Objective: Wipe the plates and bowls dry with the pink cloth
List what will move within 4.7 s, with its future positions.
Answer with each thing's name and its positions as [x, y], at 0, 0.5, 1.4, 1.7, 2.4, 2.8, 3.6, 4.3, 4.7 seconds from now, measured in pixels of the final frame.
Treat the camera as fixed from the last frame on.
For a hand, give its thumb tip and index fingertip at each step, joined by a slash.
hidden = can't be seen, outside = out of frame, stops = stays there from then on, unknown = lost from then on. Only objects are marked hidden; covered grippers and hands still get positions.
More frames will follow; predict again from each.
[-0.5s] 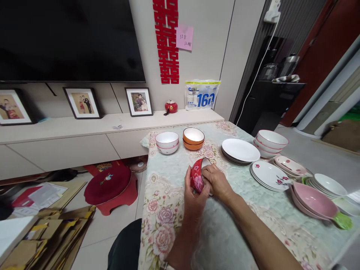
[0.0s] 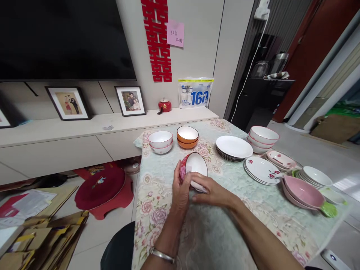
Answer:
right hand: [192, 198]/[184, 182] [188, 187]/[185, 183] [194, 186]/[190, 186] [191, 190]/[186, 187] [199, 187]/[190, 184] [195, 191]/[185, 185] [192, 186]/[190, 186] [191, 189]/[187, 186] [193, 187]/[195, 188]

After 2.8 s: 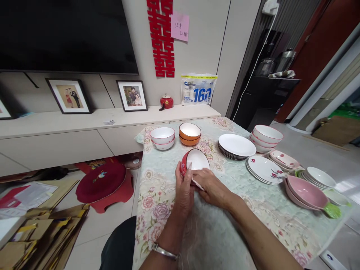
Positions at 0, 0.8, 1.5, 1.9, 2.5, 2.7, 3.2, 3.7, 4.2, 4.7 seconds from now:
red floral bowl with white interior: [195, 164] [195, 163] [195, 164] [200, 166] [206, 175] [205, 172] [204, 180] [209, 176] [203, 182] [208, 174]
pink cloth: [196, 181] [200, 180] [198, 178] [201, 176] [229, 177] [221, 162] [204, 160] [214, 157] [196, 165] [219, 160]
left hand: [189, 168]/[181, 161] [195, 170]/[183, 160] [192, 169]/[184, 160] [187, 166]/[189, 159] [188, 167]/[197, 164] [192, 170]/[196, 166] [201, 176]/[203, 179] [202, 177]/[200, 186] [201, 177]/[202, 179] [198, 174]/[202, 177]
right hand: [197, 188]/[187, 182] [194, 182]/[192, 183] [193, 186]/[189, 182] [195, 183]/[197, 185] [219, 164]/[215, 160] [217, 160]/[215, 157] [208, 171]/[202, 163] [218, 156]/[212, 158] [207, 173]/[199, 164] [218, 156]/[211, 159]

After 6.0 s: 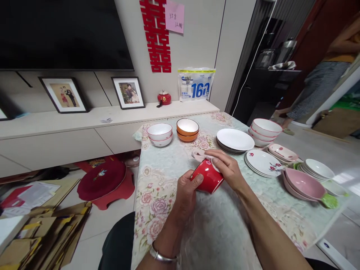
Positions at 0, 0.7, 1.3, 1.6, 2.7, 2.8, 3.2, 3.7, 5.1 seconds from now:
red floral bowl with white interior: [208, 175] [213, 180] [209, 173] [213, 174] [204, 168] [201, 168] [193, 167] [188, 166] [206, 167]
pink cloth: [201, 155] [210, 159] [220, 159] [221, 154] [219, 160] [219, 167] [203, 160] [197, 167] hidden
left hand: [203, 175]/[203, 175] [206, 178]/[202, 184] [200, 175]/[201, 176] [200, 174]/[204, 173] [193, 171]/[195, 164] [189, 168]/[192, 161] [185, 165]/[187, 156] [184, 165]/[185, 159] [198, 174]/[200, 166]
right hand: [212, 160]/[205, 155] [217, 156]/[214, 161] [216, 152]/[209, 152] [218, 150]/[214, 155] [215, 152]/[208, 150] [214, 153]/[208, 152] [207, 163]/[203, 154] [199, 171]/[194, 168] unknown

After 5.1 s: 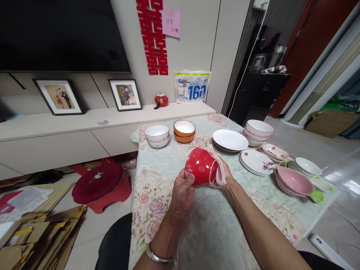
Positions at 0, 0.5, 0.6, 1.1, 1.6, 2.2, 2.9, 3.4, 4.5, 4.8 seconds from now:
red floral bowl with white interior: [201, 167] [208, 176] [208, 175] [197, 178] [210, 176] [194, 180] [202, 173] [187, 166] stops
pink cloth: hidden [223, 166] [221, 164] [206, 177] [202, 176] [198, 176] [217, 170] [198, 165] [201, 176] [200, 176]
left hand: [194, 173]/[196, 166] [198, 176]/[197, 175] [200, 178]/[196, 178] [206, 181]/[201, 182] [195, 173]/[196, 180] [207, 181]/[202, 183] [197, 175]/[195, 177] [185, 169]/[183, 168] [179, 166]/[180, 161] [182, 167]/[183, 163]

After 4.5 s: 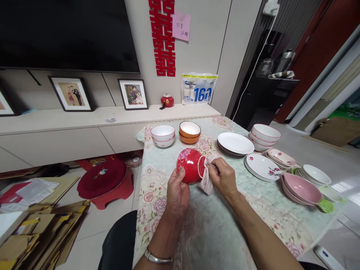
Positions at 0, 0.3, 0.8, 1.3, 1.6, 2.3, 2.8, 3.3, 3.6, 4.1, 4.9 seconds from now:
red floral bowl with white interior: [191, 166] [193, 167] [195, 167] [200, 169] [199, 171] [202, 173] [209, 175] [217, 180] [213, 181] [205, 180] [217, 186]
pink cloth: [207, 177] [206, 177] [208, 177] [218, 171] [213, 173] [215, 174] [225, 172] [228, 172] [229, 173] [218, 178] [232, 175]
left hand: [186, 166]/[186, 161] [189, 167]/[189, 163] [190, 168]/[191, 163] [191, 168]/[192, 166] [197, 172]/[195, 171] [202, 175]/[198, 177] [205, 179]/[199, 181] [207, 179]/[206, 179] [211, 184]/[204, 185] [214, 187]/[208, 191] [216, 187]/[208, 190]
right hand: [210, 166]/[209, 168] [208, 167]/[208, 169] [210, 166]/[210, 167] [216, 159]/[218, 159] [212, 166]/[212, 167] [212, 166]/[212, 166] [220, 156]/[218, 158] unknown

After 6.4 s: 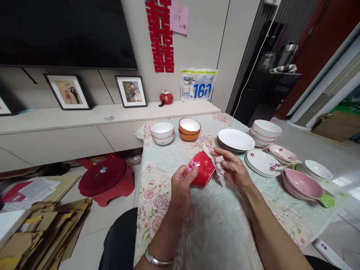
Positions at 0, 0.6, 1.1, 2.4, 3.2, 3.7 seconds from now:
red floral bowl with white interior: [201, 170] [201, 170] [212, 176] [215, 180] [205, 172] [210, 172]
pink cloth: [217, 165] [219, 166] [225, 167] [229, 169] [218, 168] [224, 165]
left hand: [197, 169]/[192, 175] [200, 171]/[194, 177] [210, 178]/[202, 184] [212, 182]/[205, 182] [208, 177]/[201, 181] [209, 178]/[202, 180]
right hand: [222, 161]/[216, 151] [214, 161]/[213, 152] [221, 154]/[216, 156] [224, 155]/[221, 157] [217, 157]/[211, 153] [220, 154]/[213, 158]

